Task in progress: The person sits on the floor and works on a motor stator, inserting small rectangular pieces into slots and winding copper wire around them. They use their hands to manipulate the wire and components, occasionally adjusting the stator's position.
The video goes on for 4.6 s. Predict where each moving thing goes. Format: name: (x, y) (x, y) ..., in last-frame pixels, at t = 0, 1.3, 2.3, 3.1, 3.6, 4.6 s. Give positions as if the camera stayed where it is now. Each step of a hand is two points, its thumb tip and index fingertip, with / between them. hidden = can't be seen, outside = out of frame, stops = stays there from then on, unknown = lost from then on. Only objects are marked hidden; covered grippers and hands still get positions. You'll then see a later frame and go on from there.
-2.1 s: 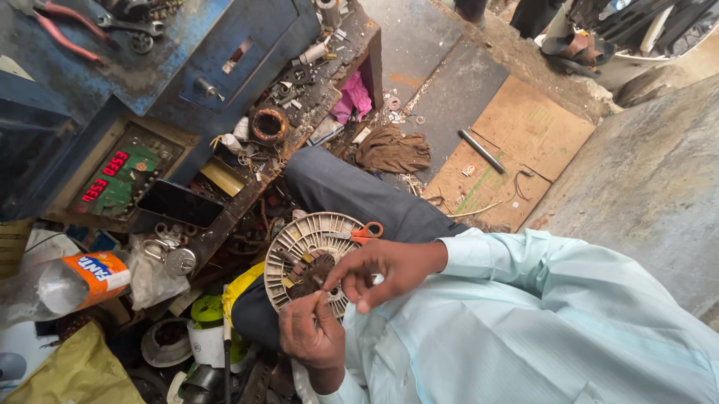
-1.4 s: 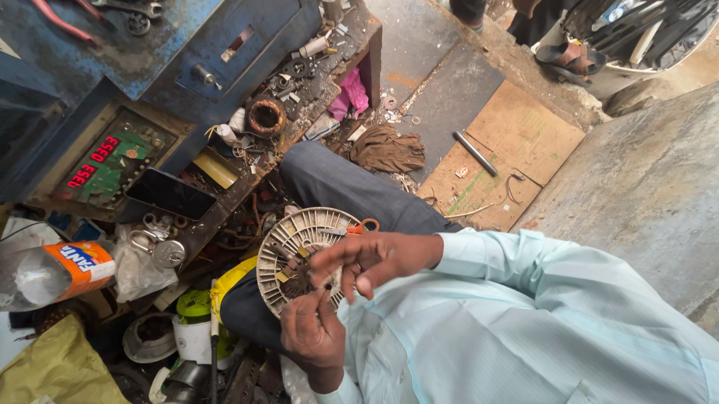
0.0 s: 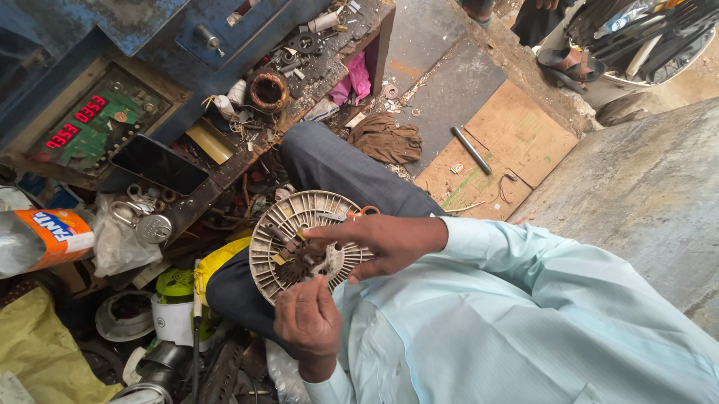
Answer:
slotted motor stator with shaft: (301, 258) (284, 244) (297, 235) (293, 238) (296, 249) (290, 238)
thin copper wire: hidden (329, 262) hidden hidden hidden (228, 260)
left hand: (321, 275)/(317, 277) (321, 270)/(311, 270) (322, 271)/(312, 273) (269, 226)/(264, 230) unknown
right hand: (350, 282)/(312, 242) (349, 259)/(333, 247) (301, 211)/(298, 211) (305, 212)/(298, 217) (307, 221)/(299, 224) (300, 216)/(294, 218)

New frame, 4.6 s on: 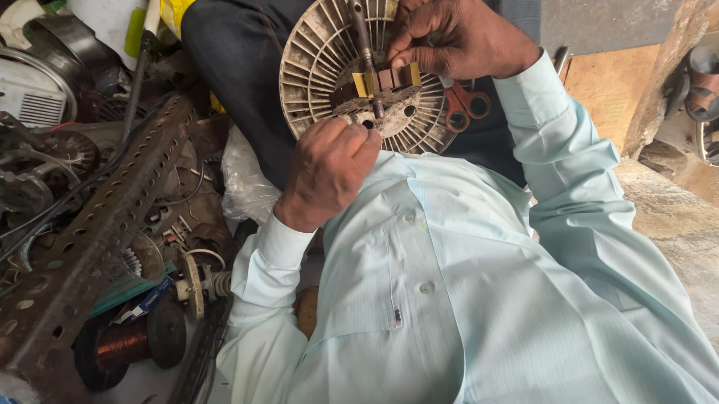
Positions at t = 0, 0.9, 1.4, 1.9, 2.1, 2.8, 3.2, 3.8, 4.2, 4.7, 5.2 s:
thin copper wire: (273, 39) hidden hidden (256, 60) (254, 59) (261, 53) (260, 45) (263, 47) (248, 72) hidden hidden
left hand: (376, 141)/(373, 135) (364, 55)/(353, 54) unknown

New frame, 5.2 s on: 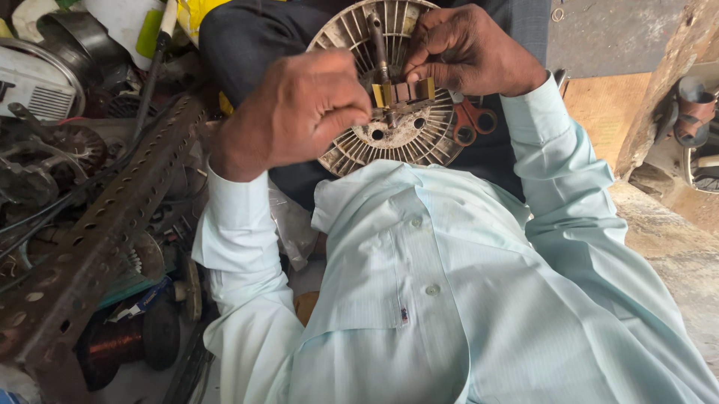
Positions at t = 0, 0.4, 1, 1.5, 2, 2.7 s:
slotted motor stator with shaft: (392, 95) (390, 98) (391, 98) (407, 96) (399, 93) (411, 92)
left hand: (372, 109)/(358, 106) (382, 66)/(363, 66) (365, 33)/(355, 10) (427, 109)/(420, 97) (402, 108)/(399, 84) (396, 112)/(387, 87)
right hand: (417, 80)/(408, 73) (414, 81)/(406, 76) (432, 70)/(433, 53) (434, 111)/(442, 94) (427, 111)/(433, 89) (459, 96)/(457, 79)

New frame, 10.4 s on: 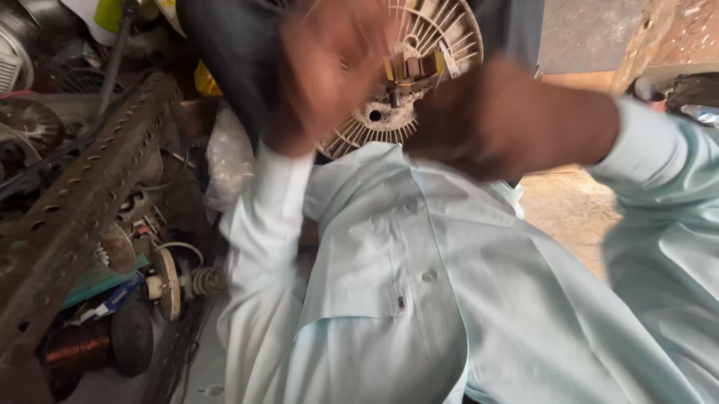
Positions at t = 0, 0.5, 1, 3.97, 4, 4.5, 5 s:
slotted motor stator with shaft: (398, 73) (392, 76) (387, 77) (380, 87) (382, 89) (388, 93) (390, 111)
thin copper wire: hidden hidden hidden hidden hidden (392, 78) (398, 123)
left hand: (396, 41)/(382, 35) (405, 35)/(404, 23) (408, 27)/(394, 15) (394, 113)/(381, 89) (395, 112)/(384, 89) (376, 116)/(353, 81) (359, 122)/(357, 110)
right hand: (448, 148)/(429, 132) (456, 143)/(440, 127) (461, 107)/(469, 95) (448, 58)/(468, 20) (448, 58)/(468, 20) (417, 105)/(427, 72) (433, 121)/(434, 104)

